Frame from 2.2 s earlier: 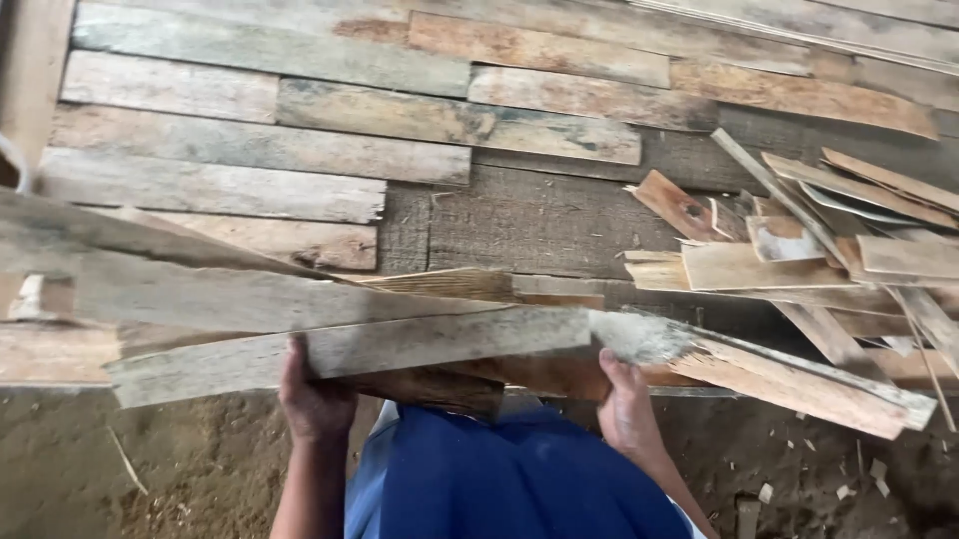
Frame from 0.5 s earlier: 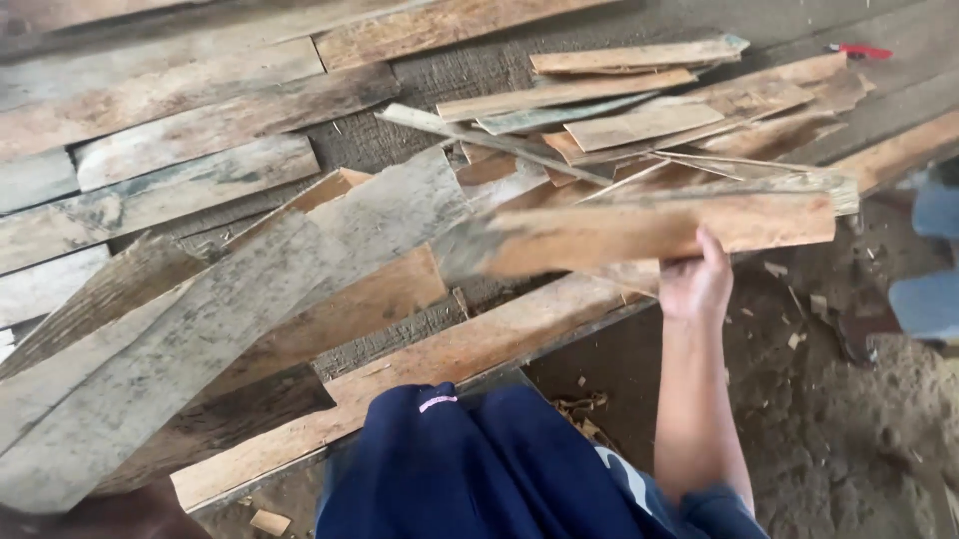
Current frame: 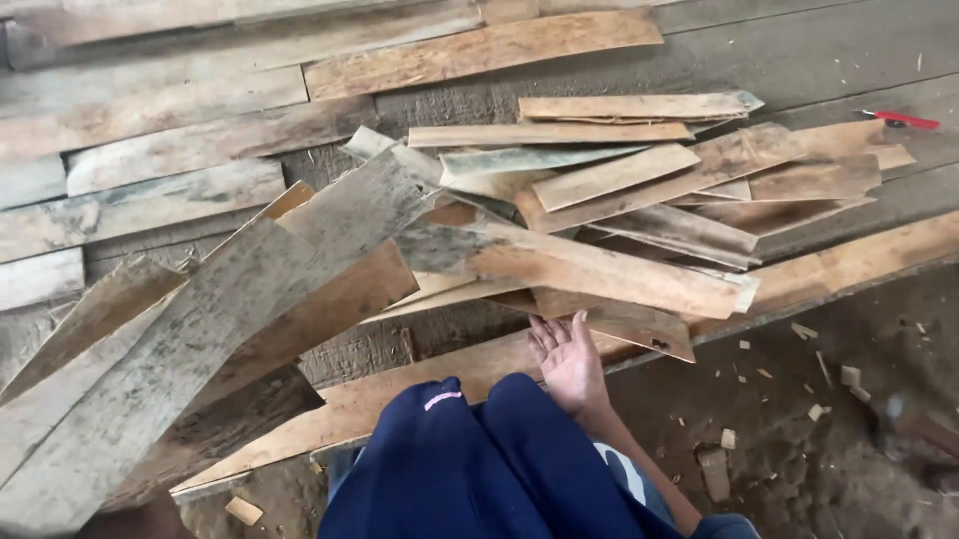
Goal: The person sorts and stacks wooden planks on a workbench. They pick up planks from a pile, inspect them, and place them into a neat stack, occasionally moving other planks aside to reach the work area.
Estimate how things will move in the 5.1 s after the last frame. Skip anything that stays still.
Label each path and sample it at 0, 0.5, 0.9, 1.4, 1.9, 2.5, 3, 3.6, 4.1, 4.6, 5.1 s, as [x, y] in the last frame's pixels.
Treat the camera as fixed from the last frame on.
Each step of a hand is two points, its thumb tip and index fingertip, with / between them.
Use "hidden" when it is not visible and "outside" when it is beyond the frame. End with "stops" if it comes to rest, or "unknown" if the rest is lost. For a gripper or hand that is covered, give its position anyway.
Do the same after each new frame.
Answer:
bundle of thin wood strips: [216, 347] [318, 318] [419, 226] [448, 246] [544, 214] [521, 255] [508, 258] [497, 270] [512, 285] [464, 335] [431, 357]
orange strip with grey end: [584, 266] [584, 266] [584, 266] [662, 250] [796, 232] [810, 219] stops
reddish-brown wood strip: hidden hidden hidden hidden hidden [566, 183] [566, 183] [566, 183] [528, 226] [484, 356] [468, 370]
pale grey-beige wood strip: hidden [214, 320] [418, 180] [450, 202] [531, 167] [506, 218] [499, 219] [481, 234] [463, 271] [447, 303] [404, 327]
green-mottled wood strip: hidden hidden [325, 76] [372, 106] [457, 74] [412, 150] [403, 154] [365, 173] [347, 154] [332, 264] [286, 303]
narrow orange wood strips: [629, 109] [629, 109] [629, 109] [629, 109] [629, 109] [629, 109] [619, 105] [740, 75] [756, 113] stops
pile of wood scraps: [659, 187] [659, 187] [659, 187] [688, 195] [789, 185] [787, 155] stops
blue-green wood strip: [547, 157] [547, 157] [547, 157] [547, 157] [547, 157] [547, 157] [547, 157] [547, 157] [547, 157] [644, 132] [689, 101]
weathered grey wood strip: [227, 349] [341, 331] [426, 230] [455, 251] [562, 234] [543, 274] [527, 276] [515, 286] [530, 304] hidden hidden
right hand: [580, 308]/[558, 321] [614, 273]/[591, 263] [590, 252]/[574, 256] [604, 241]/[593, 260] [759, 209]/[752, 231] [911, 200]/[936, 178] [592, 138]/[573, 93] [730, 92]/[680, 65] [663, 233]/[625, 184] [494, 179]/[474, 157] [535, 227]/[523, 213]

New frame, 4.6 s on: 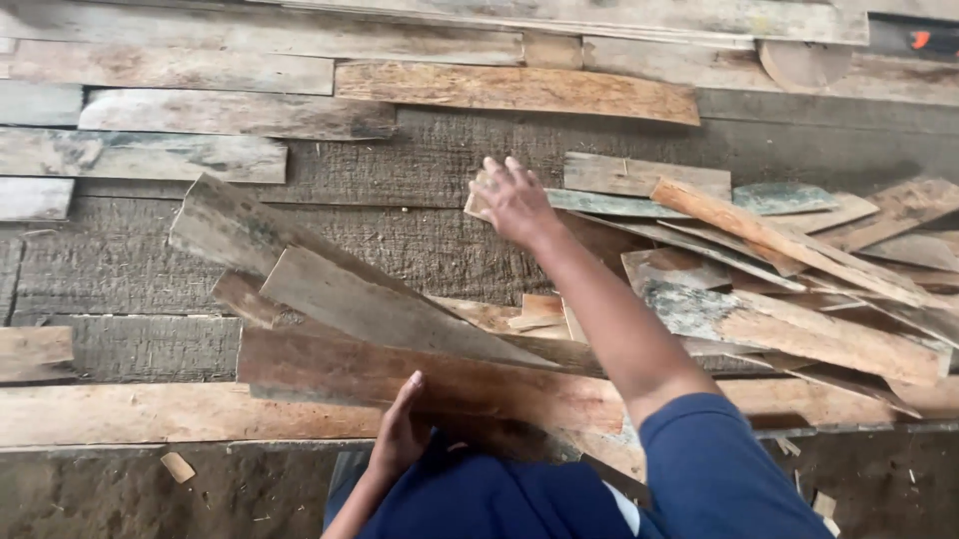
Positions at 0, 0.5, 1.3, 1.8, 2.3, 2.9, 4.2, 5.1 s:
bundle of thin wood strips: [420, 359] [372, 376] [353, 412] [365, 372] [295, 315] [238, 320] [270, 314] [236, 311]
reddish-brown wood strip: [442, 382] [415, 394] [408, 431] [412, 379] [287, 303] [356, 132] [438, 171] [430, 166]
pale grey-beige wood strip: [412, 322] [353, 338] [328, 378] [344, 324] [272, 253] [237, 298] [269, 288] [260, 276]
green-mottled wood strip: [307, 255] [240, 284] [216, 322] [223, 276] [117, 199] [14, 250] [117, 225] [87, 218]
blue-green wood strip: [652, 207] [704, 188] [686, 205] stops
weathered grey wood strip: hidden hidden hidden hidden hidden [273, 340] [308, 336] [257, 325]
left hand: [430, 409]/[416, 377] [371, 396]/[399, 383] [349, 429]/[367, 425] [387, 423]/[365, 376] [305, 351]/[310, 353] [248, 343]/[257, 341] [289, 350]/[289, 334] [274, 319]/[291, 318]
right hand: [488, 215]/[473, 187] [516, 272]/[508, 255] [498, 364]/[451, 310] [525, 337]/[514, 319] [376, 360]/[342, 298] [404, 198]/[405, 127] [474, 199]/[475, 146] [360, 300]/[353, 281]

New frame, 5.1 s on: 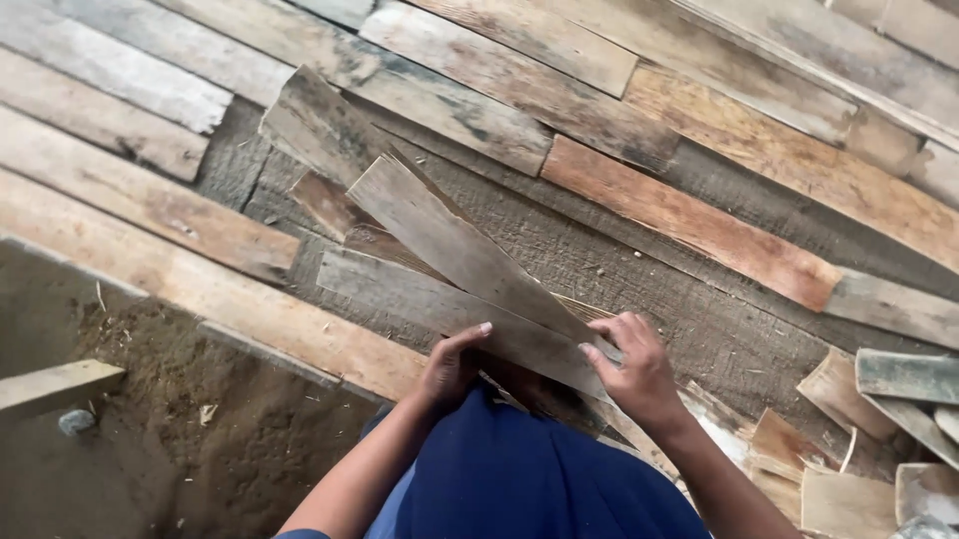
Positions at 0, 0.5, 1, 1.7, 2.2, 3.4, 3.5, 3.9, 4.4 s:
bundle of thin wood strips: [457, 299] [424, 311] [382, 292] [390, 280] [385, 285] [362, 284] [360, 284] [379, 288] [376, 289]
pale grey-beige wood strip: [494, 277] [487, 238] [476, 197] [515, 203] [514, 201] [501, 191] stops
green-mottled wood strip: [367, 157] [386, 246] [325, 215] [348, 203] [336, 209] [300, 205] [298, 205] [324, 217] [323, 211]
weathered grey wood strip: [472, 322] [452, 341] [413, 324] [419, 312] [418, 318] [383, 322] [382, 321] [403, 321] [401, 320]
left hand: [493, 327]/[502, 327] [446, 340]/[445, 324] [403, 325]/[396, 307] [408, 314]/[404, 301] [402, 318]/[400, 309] [382, 352]/[385, 325] [381, 350]/[387, 325] [388, 339]/[396, 321] [390, 324]/[394, 318]
right hand: [585, 349]/[588, 328] [573, 314]/[572, 316] [515, 267]/[511, 235] [525, 236]/[523, 209] [525, 233]/[524, 205] [544, 240]/[539, 202] stops

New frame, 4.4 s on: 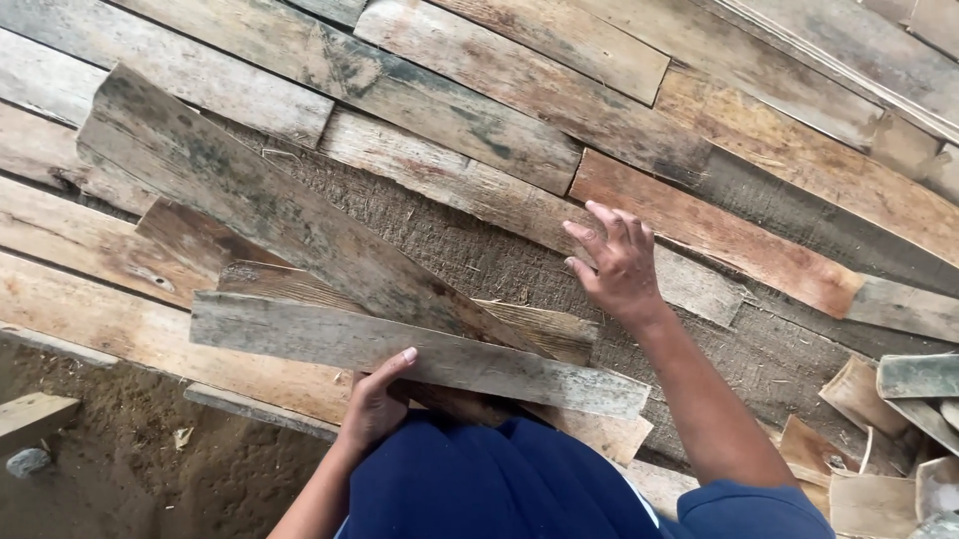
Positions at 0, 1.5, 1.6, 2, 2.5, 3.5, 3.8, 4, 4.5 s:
bundle of thin wood strips: [390, 322] [333, 385] [348, 381] [353, 388] [351, 369] [427, 360] [484, 358] [481, 351] [501, 438]
pale grey-beige wood strip: [532, 213] [552, 209] stops
green-mottled wood strip: [322, 240] hidden hidden [454, 244] [480, 215] [515, 324] [529, 310] [535, 318] [569, 348]
weathered grey wood strip: [420, 355] [402, 379] [414, 378] [421, 396] [413, 375] [409, 337] [440, 304] [433, 302] [481, 346]
left hand: [409, 360]/[412, 352] [388, 399]/[399, 371] [403, 414]/[395, 387] [405, 430]/[398, 409] [388, 399]/[385, 373] [446, 354]/[450, 333] [488, 338]/[474, 319] [486, 328]/[472, 323] [397, 357]/[395, 345]

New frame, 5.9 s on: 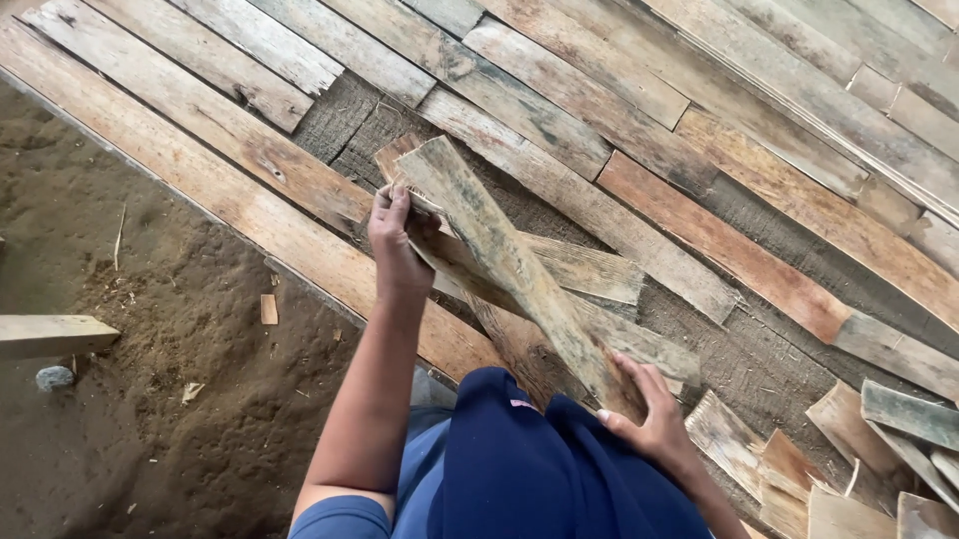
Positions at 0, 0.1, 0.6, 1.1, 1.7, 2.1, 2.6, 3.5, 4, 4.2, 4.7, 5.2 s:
bundle of thin wood strips: [524, 292] [524, 292] [524, 292] [524, 292] [524, 292] [524, 292] [505, 274] [506, 255] [458, 230] [471, 265] [438, 244] [428, 267]
green-mottled wood strip: [547, 299] [553, 300] [592, 283] [758, 261] [592, 242] [529, 231] [504, 231] [534, 199] [458, 262] [489, 225] [475, 221] [512, 208]
weathered grey wood strip: [539, 299] [542, 303] [522, 258] [563, 329] [573, 369] [553, 346] [560, 345] hidden hidden hidden hidden hidden
left hand: [409, 195]/[409, 200] [413, 194]/[408, 201] [438, 198]/[426, 216] [335, 202]/[319, 156] [469, 276]/[474, 272] [444, 318]/[443, 321] [519, 296]/[497, 298] [515, 299]/[509, 299] [491, 303]/[497, 296] [478, 289]/[499, 284] [475, 300]/[483, 292] [451, 345]/[476, 343]
right hand: [605, 416]/[616, 356] [618, 417]/[630, 352] [651, 407]/[694, 325] [778, 410]/[831, 341] [606, 341]/[634, 289] [544, 296]/[564, 246] [521, 291]/[539, 249] [548, 287]/[570, 234] [516, 335]/[525, 278] [517, 314]/[529, 264] [502, 298]/[511, 255] [514, 247]/[524, 198]

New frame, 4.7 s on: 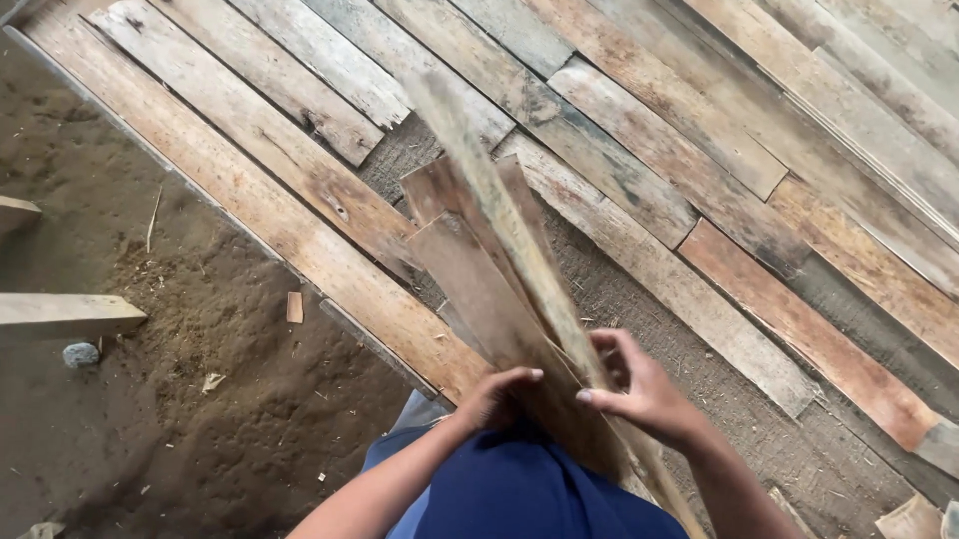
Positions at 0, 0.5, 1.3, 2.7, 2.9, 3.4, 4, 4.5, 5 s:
bundle of thin wood strips: [517, 329] [498, 347] [501, 340] [492, 333] [483, 327] [493, 325] stops
green-mottled wood strip: [554, 299] [582, 272] [574, 260] [572, 251] [564, 242] [563, 237] [563, 245] stops
left hand: [539, 376]/[545, 364] [506, 417]/[529, 412] [505, 408]/[527, 406] [504, 416]/[515, 402] [500, 418]/[506, 404] [499, 409]/[502, 413] [498, 408]/[509, 396] [509, 399]/[526, 386] [515, 399]/[533, 395]
right hand: [581, 395]/[588, 340] [580, 315]/[597, 264] [565, 298]/[575, 255] [564, 288]/[573, 258] [567, 289]/[577, 258] [570, 296]/[578, 260] [624, 331]/[622, 305] [627, 331]/[621, 308] [629, 339]/[631, 310]

